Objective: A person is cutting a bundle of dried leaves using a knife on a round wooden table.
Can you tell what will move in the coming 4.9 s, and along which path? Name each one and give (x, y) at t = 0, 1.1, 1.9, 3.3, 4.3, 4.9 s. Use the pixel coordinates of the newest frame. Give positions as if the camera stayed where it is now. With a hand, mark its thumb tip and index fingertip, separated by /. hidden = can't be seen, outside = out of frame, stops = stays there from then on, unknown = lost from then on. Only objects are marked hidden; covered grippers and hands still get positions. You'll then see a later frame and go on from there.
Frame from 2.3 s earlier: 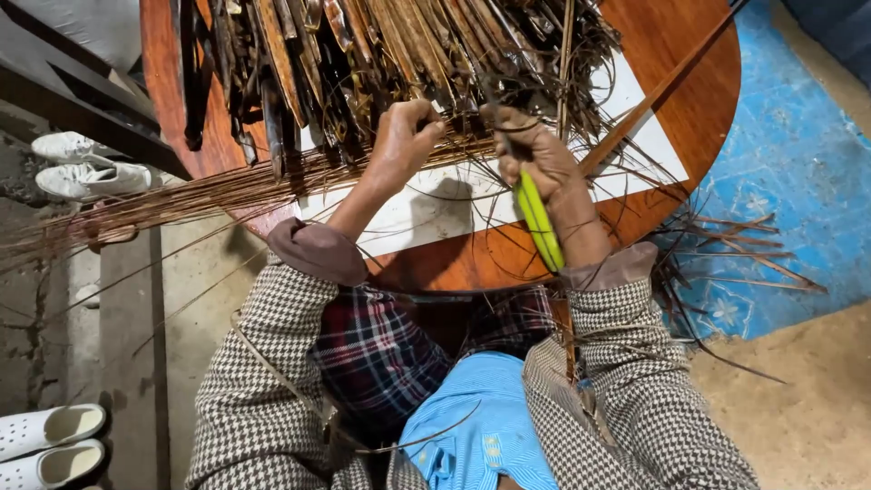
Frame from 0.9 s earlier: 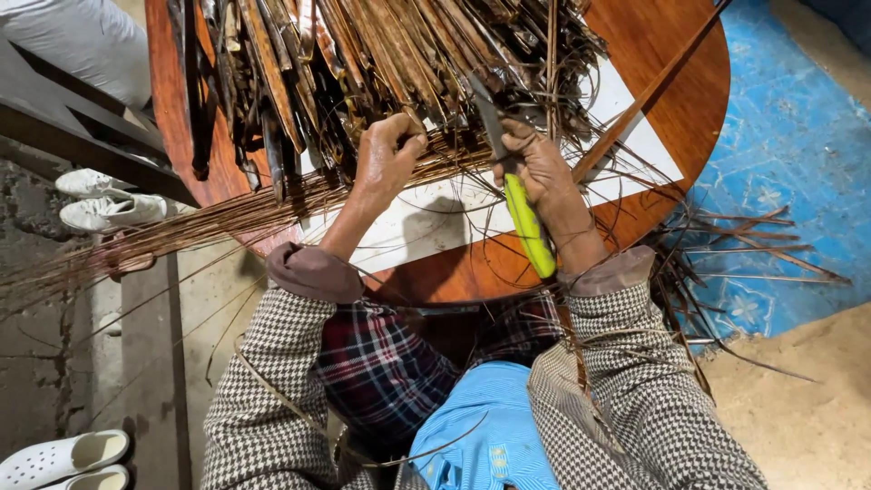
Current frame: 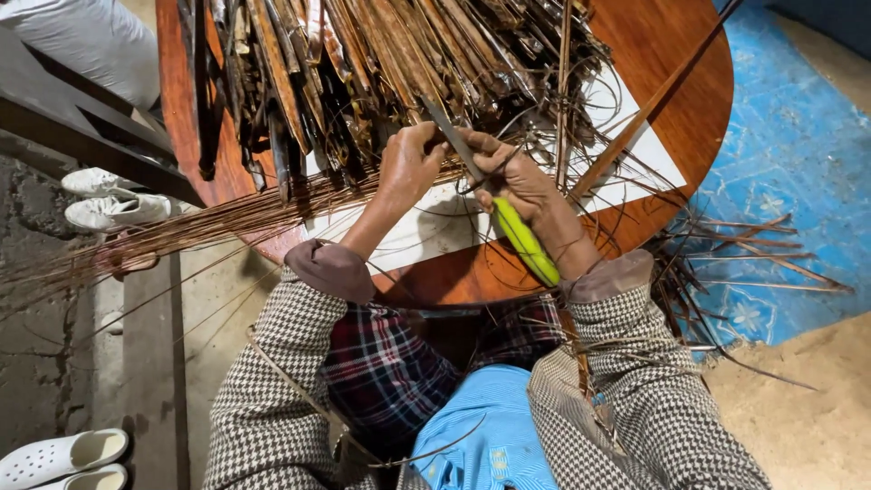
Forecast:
knife with lime-green handle: (495, 197) (520, 182) (530, 173) (522, 184) (520, 187) (532, 184)
thin leaf midrib stick: (449, 142) (456, 134) (458, 134) (396, 104) (466, 126) (466, 127)
left hand: (447, 147)/(443, 141) (437, 151)/(437, 149) (432, 156)/(433, 152) (368, 93)/(363, 92) (440, 137)/(437, 133) (413, 153)/(419, 144)
right hand: (472, 157)/(459, 129) (508, 133)/(500, 108) (521, 117)/(518, 120) (509, 139)/(498, 125) (512, 142)/(505, 146) (525, 137)/(520, 140)

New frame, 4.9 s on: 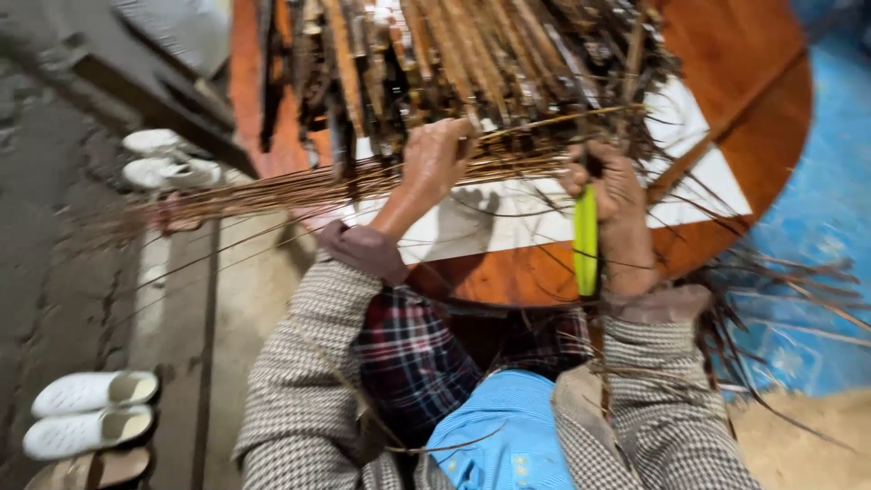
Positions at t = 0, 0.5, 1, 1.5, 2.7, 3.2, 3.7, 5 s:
knife with lime-green handle: (585, 193) (581, 188) (553, 208) (554, 204) (604, 182) (577, 193) (579, 185) (583, 186)
thin leaf midrib stick: (524, 128) (517, 114) (551, 125) (560, 133) (532, 148) (522, 152) (517, 144) (524, 147)
left hand: (467, 148)/(474, 140) (464, 141)/(469, 134) (488, 154)/(489, 152) (495, 159)/(495, 158) (483, 163)/(479, 163) (484, 166)/(486, 166) (475, 162)/(474, 162) (484, 164)/(482, 168)
right hand: (585, 145)/(579, 147) (582, 145)/(583, 133) (538, 168)/(537, 140) (540, 165)/(540, 147) (611, 145)/(610, 137) (574, 148)/(574, 152) (581, 143)/(581, 133) (581, 148)/(576, 132)

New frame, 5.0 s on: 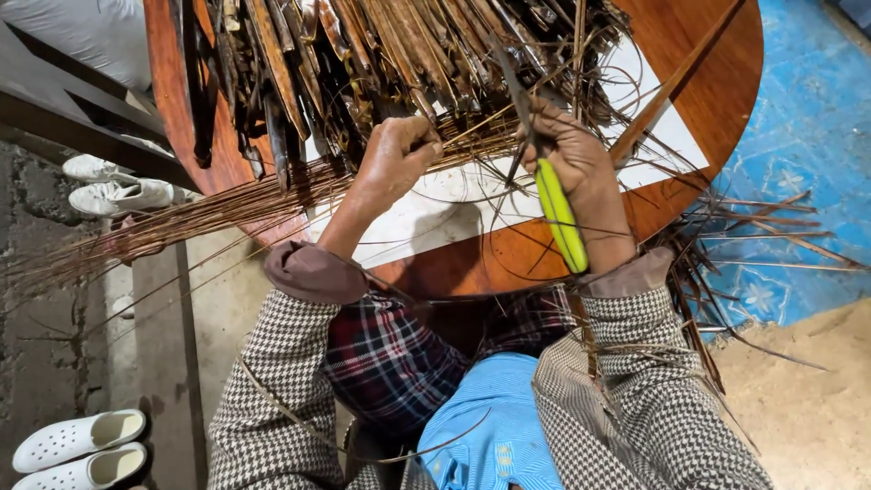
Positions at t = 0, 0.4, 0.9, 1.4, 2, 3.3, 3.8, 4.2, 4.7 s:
knife with lime-green handle: (540, 161) (580, 142) (561, 159) (496, 197) (524, 180) (556, 161) (545, 171) stops
thin leaf midrib stick: (474, 128) (480, 129) (483, 136) (460, 128) (463, 117) (449, 110) (403, 136) hidden hidden
left hand: (435, 151)/(434, 155) (436, 147)/(428, 157) (431, 161)/(434, 157) (442, 153)/(439, 148) (418, 150)/(421, 151) (410, 119)/(418, 125) (358, 155)/(376, 148) (425, 144)/(431, 148) (474, 122)/(478, 120)
right hand: (533, 121)/(525, 105) (585, 96)/(569, 86) (556, 122)/(561, 103) (479, 161)/(470, 138) (521, 137)/(520, 115) (553, 120)/(552, 112) (537, 133)/(541, 118) stops

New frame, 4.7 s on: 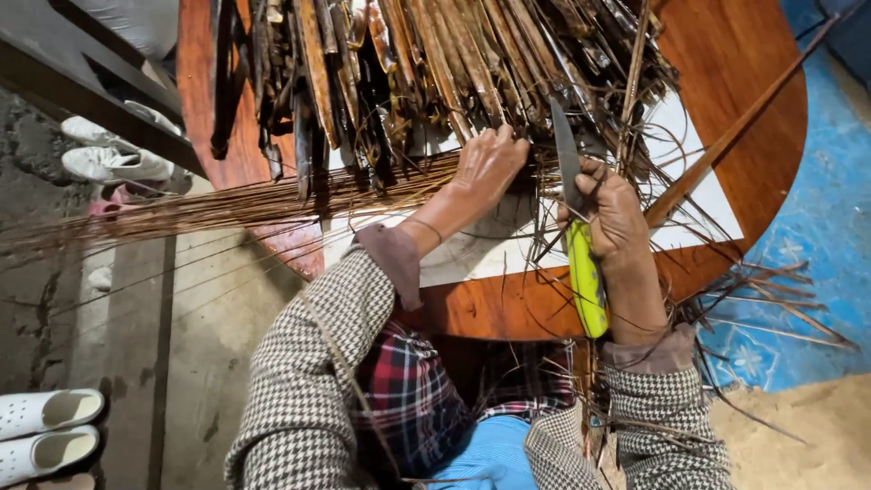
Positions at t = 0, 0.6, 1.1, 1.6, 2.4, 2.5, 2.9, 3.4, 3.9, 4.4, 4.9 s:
knife with lime-green handle: (577, 220) (565, 214) (566, 158) (555, 173) (560, 167) (559, 168) (576, 160) (564, 177) (558, 196) (572, 188) (565, 193)
long dried brown leaf: hidden hidden (449, 42) (470, 39) (464, 43) (460, 37) (508, 39) (617, 57) (580, 48) (637, 90) (633, 95)
left hand: (503, 159)/(508, 158) (510, 152)/(498, 153) (496, 133)/(488, 122) (497, 124)/(478, 97) (485, 125)/(476, 121) (481, 116)/(476, 119) (509, 146)/(512, 119) (473, 157)/(476, 136) (477, 128)/(477, 134) (486, 138)/(491, 120) (484, 129)/(488, 131)
right hand: (575, 182)/(577, 167) (564, 177)/(565, 148) (563, 115)/(567, 95) (555, 128)/(548, 116) (550, 130)/(552, 116) (550, 131)/(552, 118) (579, 116)/(582, 104) (562, 137)/(562, 118) (546, 158)/(545, 119) (565, 148)/(564, 130) (557, 153)/(552, 137)

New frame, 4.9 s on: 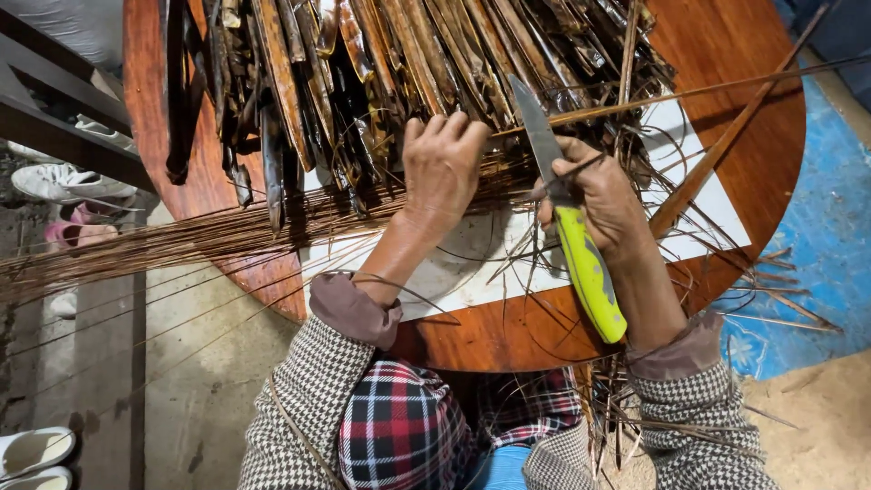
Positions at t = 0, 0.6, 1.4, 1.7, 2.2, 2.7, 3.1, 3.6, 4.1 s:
knife with lime-green handle: (566, 208) (553, 248) (556, 251) (556, 252) (554, 256) (548, 251) (546, 237) (577, 212) (608, 195)
long dried brown leaf: (640, 102) (615, 95) (616, 100) (616, 105) (623, 106) (613, 97) (624, 99) (608, 118) (545, 144)
left hand: (475, 140)/(479, 141) (464, 146)/(469, 140) (469, 140)/(465, 143) (469, 141)/(464, 141) (464, 145)/(463, 146) (458, 157)/(464, 158) (484, 170)/(485, 173) (468, 154)/(455, 152) (449, 158)/(442, 166)
right hand: (557, 166)/(550, 148) (532, 205)/(521, 151) (538, 208)/(523, 156) (538, 209)/(523, 157) (534, 210)/(520, 159) (532, 207)/(527, 160) (533, 184)/(537, 132) (578, 167)/(587, 121) (615, 146)/(638, 104)

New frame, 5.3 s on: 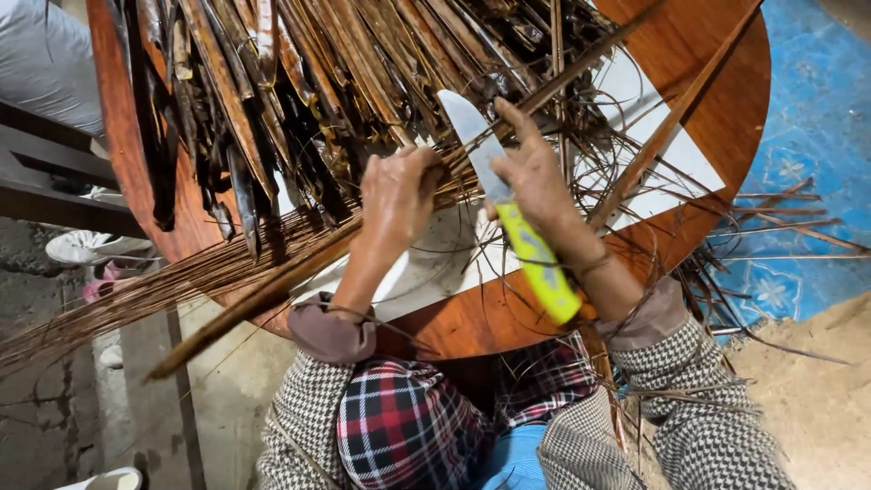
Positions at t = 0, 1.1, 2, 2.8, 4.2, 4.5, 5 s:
knife with lime-green handle: (506, 206) (531, 193) (527, 208) (510, 216) (496, 201) (503, 195) (505, 194)
long dried brown leaf: (381, 215) (350, 231) (331, 242) (326, 241) (338, 241) (327, 233) (332, 231)
left hand: (438, 164)/(438, 166) (453, 170)/(441, 181) (424, 168)/(427, 172) (442, 158)/(438, 158) (424, 162)/(424, 162) (417, 163)/(416, 162) (413, 166)/(413, 164)
right hand: (489, 161)/(498, 98) (520, 142)/(525, 97) (501, 163)/(483, 127) (476, 174)/(460, 156) (469, 159)/(473, 165) (478, 149)/(483, 161) (482, 139)/(482, 142)

